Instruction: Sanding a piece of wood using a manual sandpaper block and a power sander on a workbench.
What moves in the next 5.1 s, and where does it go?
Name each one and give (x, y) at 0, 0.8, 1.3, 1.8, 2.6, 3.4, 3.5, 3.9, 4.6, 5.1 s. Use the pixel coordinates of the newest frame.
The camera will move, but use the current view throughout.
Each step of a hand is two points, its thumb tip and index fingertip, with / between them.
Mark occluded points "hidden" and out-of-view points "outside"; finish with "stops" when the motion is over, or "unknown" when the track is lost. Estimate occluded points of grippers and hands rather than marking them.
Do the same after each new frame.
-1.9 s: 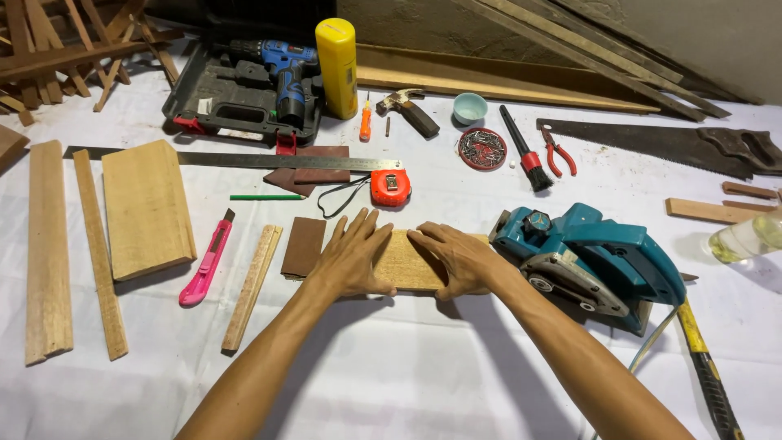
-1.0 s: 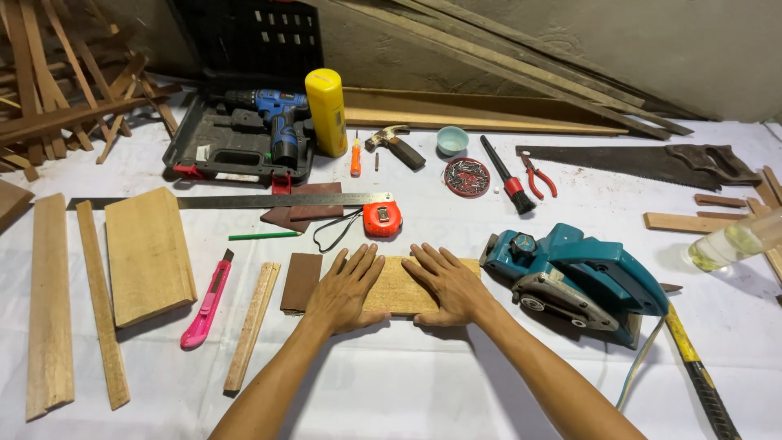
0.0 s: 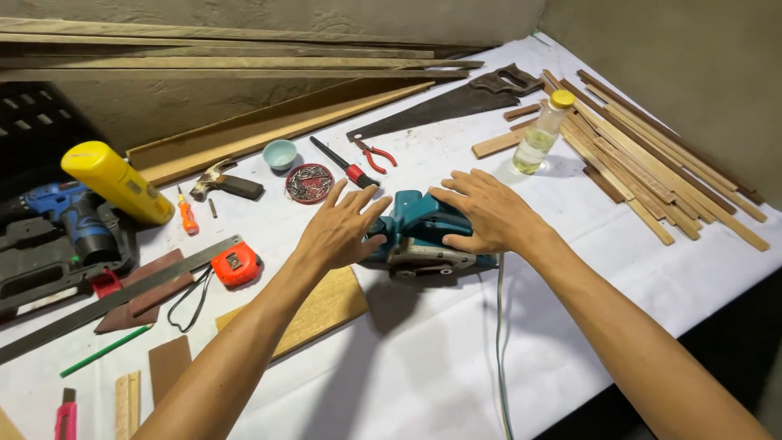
teal electric planer-style sander: (422, 236) (444, 225) (450, 227) (442, 220) (392, 285) (328, 311) (301, 324) (243, 351) (260, 347) (375, 301)
left hand: (384, 240)/(389, 197) (399, 218)/(383, 216) (403, 217)/(379, 222) (389, 212)/(357, 222) (337, 290)/(315, 304) (277, 310)/(273, 311) (250, 323)/(247, 323) (193, 346)/(195, 347) (203, 338)/(206, 341) (315, 294)/(313, 303)
right hand: (446, 240)/(433, 189) (446, 230)/(457, 223) (461, 231)/(466, 225) (456, 219)/(464, 209) (400, 284)/(401, 271) (329, 314)/(342, 297) (300, 328)/(316, 310) (233, 361)/(257, 334) (239, 356)/(265, 335) (366, 307)/(379, 291)

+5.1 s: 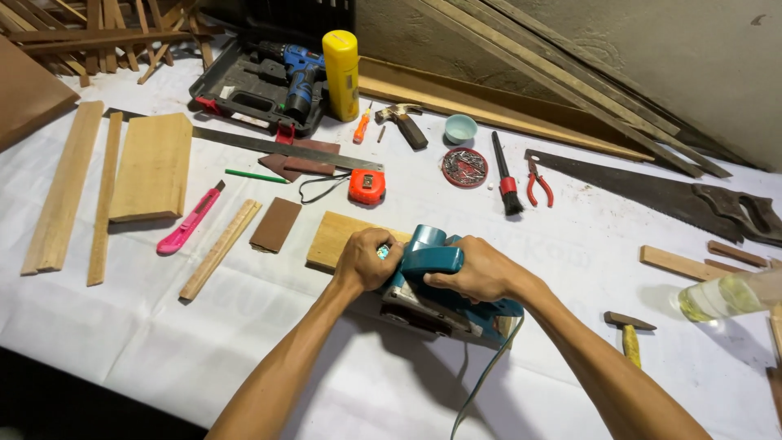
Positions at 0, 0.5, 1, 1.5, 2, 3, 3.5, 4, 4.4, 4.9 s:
teal electric planer-style sander: (440, 284) (518, 305) (492, 281) (454, 256) (430, 247) (338, 222) (388, 258) (452, 289) (441, 287) (364, 268)
left hand: (399, 245)/(392, 251) (477, 266)/(463, 272) (449, 249)/(439, 255) (411, 227)/(406, 233) (391, 216)/(384, 223) (302, 194)/(302, 198) (350, 223)/(345, 227) (409, 253)/(401, 261) (397, 252)/(389, 259) (322, 235)/(319, 238)
right hand: (430, 282)/(448, 280) (518, 302)/(541, 311) (490, 280)/(510, 286) (448, 254)/(471, 261) (422, 244)/(449, 250) (318, 216)/(345, 220) (375, 251)/(397, 251) (443, 285)/(458, 284) (431, 283)/(444, 276) (347, 262)/(372, 259)

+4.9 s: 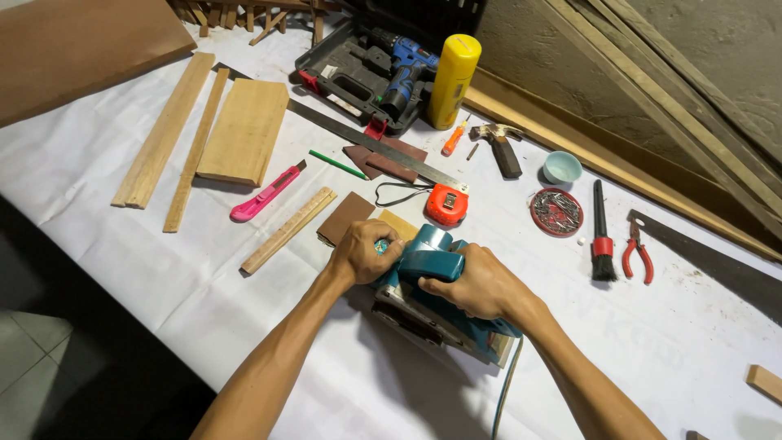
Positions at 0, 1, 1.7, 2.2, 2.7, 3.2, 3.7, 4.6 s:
teal electric planer-style sander: (435, 291) (417, 276) (509, 334) (522, 307) (478, 259) (416, 225) (409, 234) (522, 338)
left hand: (400, 244)/(395, 245) (383, 232)/(378, 234) (472, 280)/(460, 284) (489, 259)/(475, 261) (447, 215)/(441, 219) (389, 186)/(388, 191) (380, 194)/(378, 195) (486, 285)/(474, 288)
right hand: (424, 283)/(447, 285) (397, 273)/(403, 241) (509, 335)/(523, 331) (526, 304)/(539, 300) (480, 253)/(494, 245) (410, 215)/(429, 216) (396, 224)/(426, 221) (525, 338)/(537, 335)

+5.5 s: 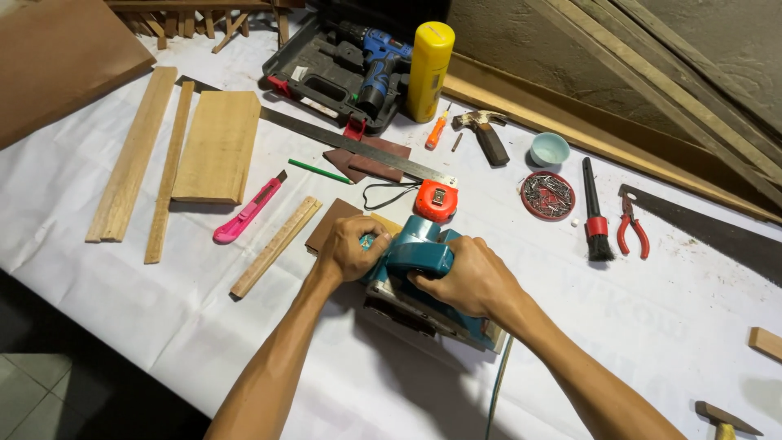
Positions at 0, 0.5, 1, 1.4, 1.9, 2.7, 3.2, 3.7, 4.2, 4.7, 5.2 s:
teal electric planer-style sander: (422, 281) (375, 261) (451, 301) (523, 346) (512, 346) (376, 274) (373, 266) (512, 320) (547, 346) (511, 337) (433, 301)
left hand: (387, 237)/(382, 241) (342, 219)/(339, 226) (417, 252)/(411, 253) (484, 290)/(474, 293) (471, 292)/(462, 293) (342, 231)/(340, 236) (342, 222)/(338, 225) (476, 262)/(463, 266) (504, 293)/(496, 294) (470, 299)/(442, 270) (394, 279)/(368, 242)
right hand: (419, 281)/(439, 280) (360, 259)/(396, 253) (449, 301)/(473, 282) (528, 355)/(544, 348) (514, 354)/(534, 353) (363, 274)/(388, 268) (357, 266)/(391, 260) (508, 318)/(539, 320) (552, 355)/(568, 349) (515, 339)/(526, 335) (433, 302)/(457, 299)

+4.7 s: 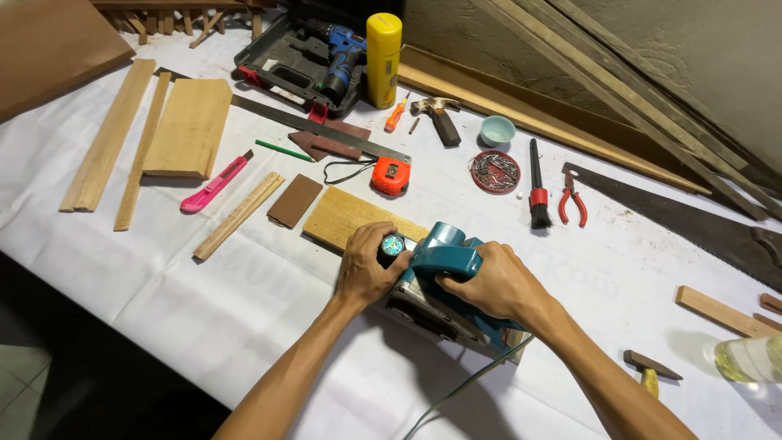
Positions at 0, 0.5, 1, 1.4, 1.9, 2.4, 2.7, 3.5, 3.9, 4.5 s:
teal electric planer-style sander: (446, 286) (387, 260) (347, 242) (372, 245) (478, 276) (475, 271) (452, 253) (376, 221) (368, 219) (410, 263)
left hand: (412, 254)/(391, 232) (343, 237)/(324, 208) (294, 214)/(277, 191) (322, 219)/(306, 196) (441, 242)/(422, 215) (437, 239)/(418, 212) (411, 221)/(393, 196) (324, 182)/(309, 166) (315, 185)/(298, 169) (365, 231)/(346, 214)
right hand: (443, 281)/(457, 282) (370, 250)/(396, 250) (316, 229)/(345, 221) (353, 234)/(374, 218) (477, 267)/(502, 274) (480, 263)/(494, 260) (451, 240)/(467, 235) (349, 196)/(369, 196) (339, 197)/(359, 196) (395, 254)/(414, 246)

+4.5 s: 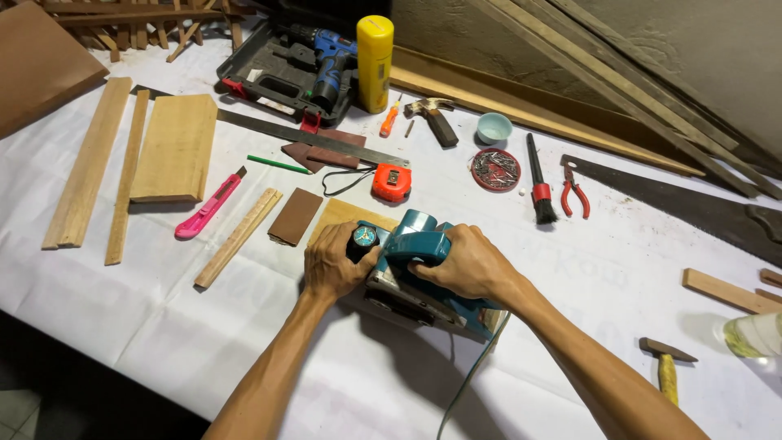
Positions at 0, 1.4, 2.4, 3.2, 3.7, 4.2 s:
short light wooden board: (348, 218) (348, 218) (348, 218) (352, 227) (352, 237) (405, 242)
teal electric planer-style sander: (422, 274) (548, 301) (581, 305) stops
left hand: (380, 248)/(357, 231) (517, 280)/(496, 265) (399, 250)/(404, 208) (364, 257)/(379, 207) (382, 229)/(370, 221) (423, 262)/(411, 252)
right hand: (419, 272)/(435, 261) (574, 302)/(585, 281) (440, 243)/(447, 210) (398, 295)/(399, 224) (424, 262)/(416, 195) (434, 236)/(446, 196)

